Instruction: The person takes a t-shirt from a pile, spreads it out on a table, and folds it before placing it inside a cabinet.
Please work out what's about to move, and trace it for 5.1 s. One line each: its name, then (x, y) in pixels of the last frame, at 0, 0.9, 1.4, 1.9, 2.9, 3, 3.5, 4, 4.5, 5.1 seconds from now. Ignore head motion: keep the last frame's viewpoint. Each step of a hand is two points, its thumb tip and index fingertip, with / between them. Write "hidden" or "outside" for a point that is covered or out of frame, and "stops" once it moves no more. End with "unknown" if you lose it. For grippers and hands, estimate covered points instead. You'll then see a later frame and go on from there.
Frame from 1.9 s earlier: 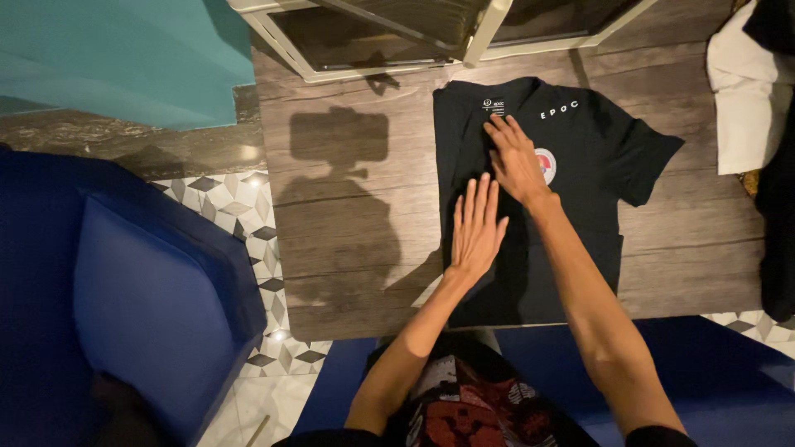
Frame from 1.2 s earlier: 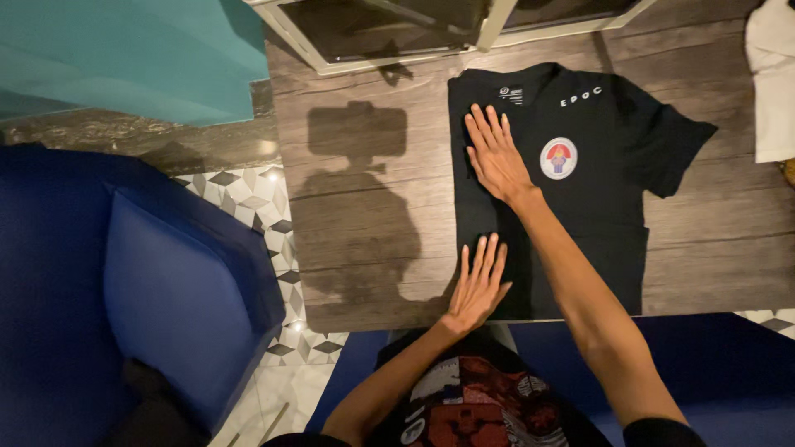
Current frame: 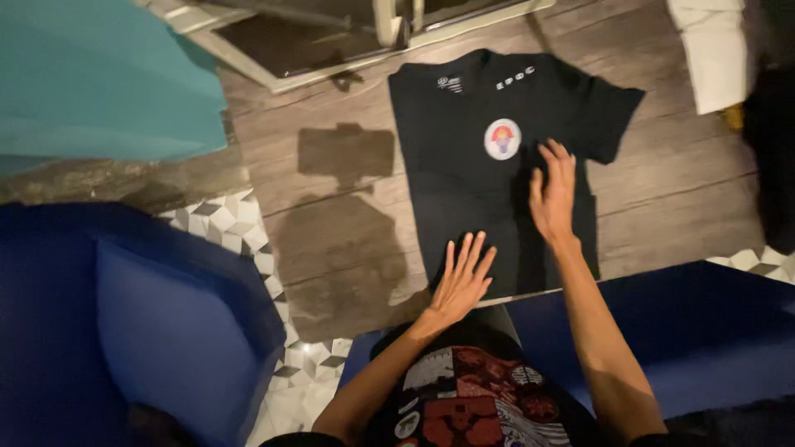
black EPOC t-shirt: (499, 174) (506, 189) (525, 184) (520, 175) (509, 176) (512, 176) (513, 181) (499, 178) (502, 185) (492, 185)
left hand: (490, 280)/(492, 247) (510, 254)/(501, 214) (589, 279)/(612, 264) (605, 265)/(618, 256) (589, 295)/(607, 281) (588, 296)/(605, 282) (567, 314)/(575, 306) (506, 311)/(513, 283) (515, 144)/(510, 141) (532, 62)/(523, 57)
right hand: (538, 170)/(542, 148) (579, 243)/(592, 213) (649, 138)/(661, 115) (650, 124)/(667, 107) (648, 95)/(662, 92) (653, 91)/(669, 87) (556, 67)/(572, 53) (465, 158)/(469, 135) (533, 260)/(536, 246) (546, 251)/(554, 251)

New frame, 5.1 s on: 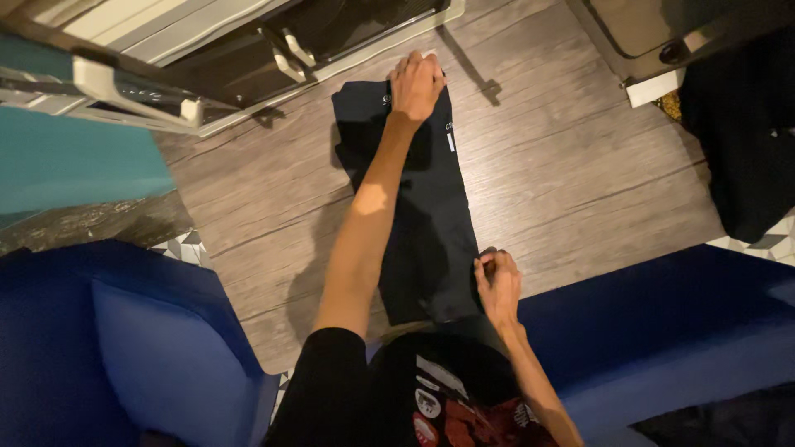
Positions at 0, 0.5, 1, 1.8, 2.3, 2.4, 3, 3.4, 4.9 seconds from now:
black EPOC t-shirt: (420, 201) (423, 192) (425, 195) (421, 195) (415, 196) (417, 197) (409, 200) (403, 201) (419, 193)
left hand: (444, 75)/(435, 71) (441, 50)/(436, 43) (463, 124)/(462, 85) (369, 147)/(344, 142) (377, 154)/(340, 136) (379, 160)/(339, 135) (389, 187)/(342, 154) (376, 197)/(354, 178) (398, 202)/(393, 202)
right hand: (479, 261)/(486, 261) (482, 259)/(496, 249) (452, 272)/(455, 241) (452, 273)/(456, 243) (450, 264)/(451, 243) (448, 242)/(448, 227) (385, 141)/(381, 144) (379, 126)/(394, 137) (406, 113)/(415, 112)

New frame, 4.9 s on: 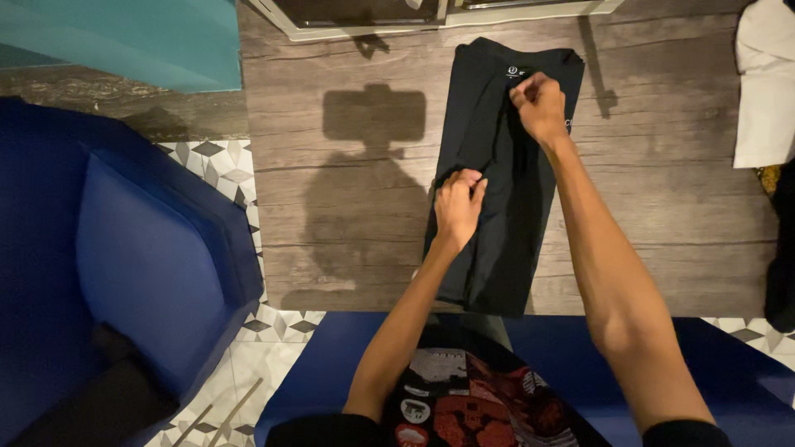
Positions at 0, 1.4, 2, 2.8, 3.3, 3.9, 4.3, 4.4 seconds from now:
black EPOC t-shirt: (501, 178) (509, 185) (514, 199) (495, 200) (493, 213) (495, 193) (491, 184) (490, 183)
left hand: (484, 180)/(477, 178) (507, 336)/(525, 303) (483, 327)/(508, 317) (470, 320)/(479, 309) (499, 267)/(508, 258) (459, 209)/(489, 227) (446, 213)/(434, 198) (455, 220)/(439, 211)
right hand: (513, 91)/(522, 93) (551, 213)/(559, 185) (551, 252)/(564, 228) (482, 324)/(487, 303) (495, 331)/(492, 307) (499, 242)/(503, 219) (524, 200)/(539, 181) (534, 204)/(553, 192)

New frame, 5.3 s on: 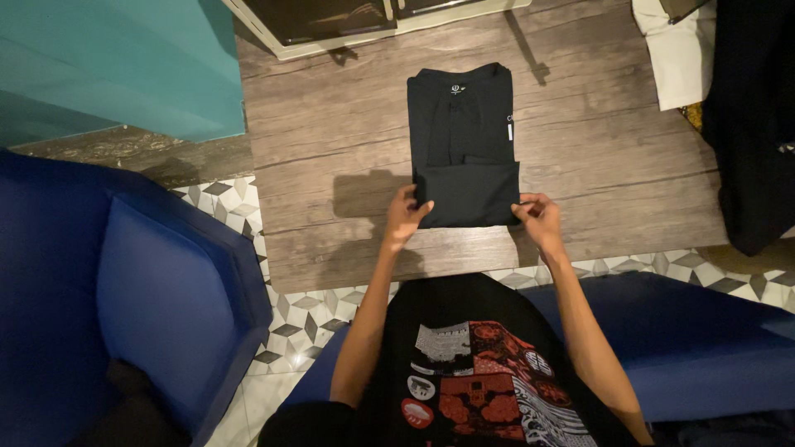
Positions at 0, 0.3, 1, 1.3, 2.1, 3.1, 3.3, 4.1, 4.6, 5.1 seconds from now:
black EPOC t-shirt: (463, 149) (464, 148) (465, 147) (465, 147) (464, 149) (462, 147) (464, 156) (461, 199) (460, 189) (460, 188)
left hand: (432, 204)/(413, 187) (426, 213)/(410, 197) (419, 193)/(408, 179) (477, 213)/(475, 184) (477, 219)/(461, 174) (457, 223)/(457, 205) (461, 199)/(463, 187) (421, 193)/(447, 199) (432, 191)/(431, 195) (431, 193)/(424, 200)
right hand: (514, 207)/(520, 201) (514, 202)/(519, 201) (525, 182)/(529, 173) (482, 204)/(488, 177) (485, 200)/(494, 170) (475, 224)/(462, 195) (479, 235)/(467, 205) (470, 197)/(461, 177) (462, 174)/(454, 148) (505, 164)/(513, 149)

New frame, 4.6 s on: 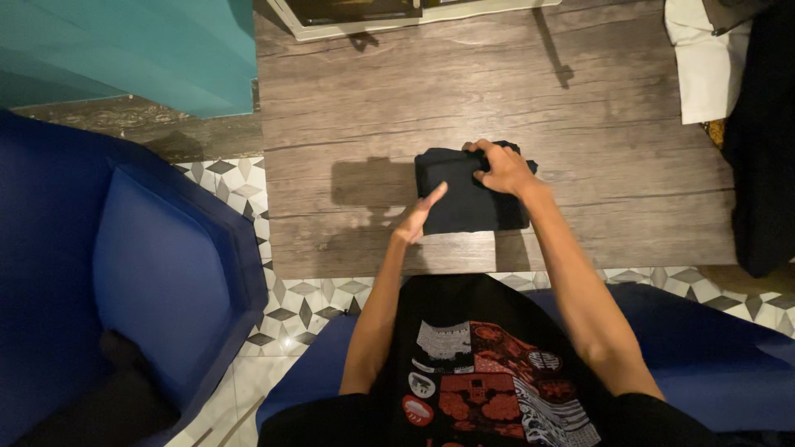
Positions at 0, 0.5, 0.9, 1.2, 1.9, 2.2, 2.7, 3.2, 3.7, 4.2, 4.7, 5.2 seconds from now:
small tinted cabinet door: (353, 10) (353, 10) (353, 10) (353, 10) (353, 10) (353, 10) (353, 10) (353, 10) (353, 10) (353, 10) outside (314, 41)
left hand: (443, 189)/(440, 193) (441, 191)/(432, 198) (442, 191)/(435, 189) (437, 193)/(434, 195) (425, 191)/(419, 192) (421, 181)/(413, 188) (466, 196)/(453, 167) (466, 199)/(451, 166) (463, 208)/(452, 175) (446, 177)/(440, 157) (393, 70)/(394, 61) (351, 117)/(351, 114)
right hand: (476, 175)/(470, 148) (518, 168)/(528, 154) (515, 169)/(521, 164) (516, 160)/(523, 153) (509, 171)/(521, 146) (513, 176)/(522, 158) (478, 193)/(482, 164) (482, 191)/(496, 158) (501, 190)/(516, 159) (476, 131)/(480, 109) (441, 32)/(446, 1) (390, 91)/(394, 99)

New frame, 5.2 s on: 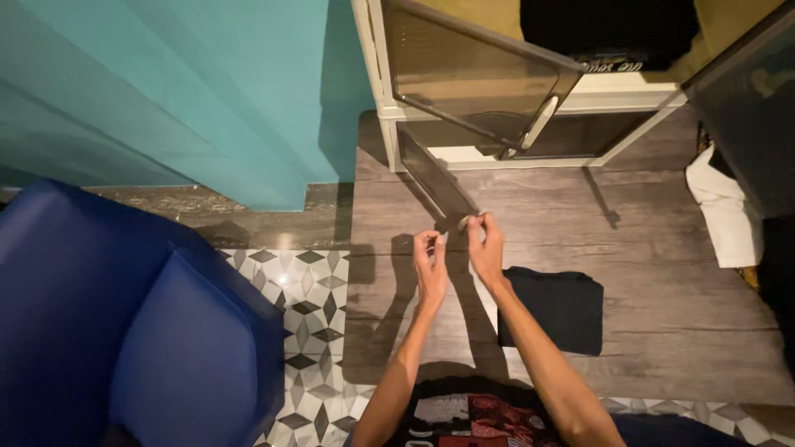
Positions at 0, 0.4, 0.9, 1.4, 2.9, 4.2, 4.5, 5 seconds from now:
black EPOC t-shirt: (553, 310) (553, 310) (553, 310) (553, 310) (514, 319) (466, 210) (451, 138) (443, 110)
small tinted cabinet door: (437, 184) (399, 200) (378, 187) (385, 187) (396, 195) stops
left hand: (439, 238)/(437, 234) (409, 253)/(407, 247) (386, 243)/(362, 226) (401, 249)/(387, 236) (469, 312)/(454, 298) (423, 207)/(412, 195) (425, 122)/(416, 114) (409, 90)/(406, 81)
right hand: (473, 220)/(474, 225) (439, 240)/(434, 245) (433, 256)/(428, 249) (486, 268)/(481, 260) (542, 317)/(542, 304) (501, 190)/(512, 172) (478, 115)/(491, 104) (463, 86)/(473, 72)

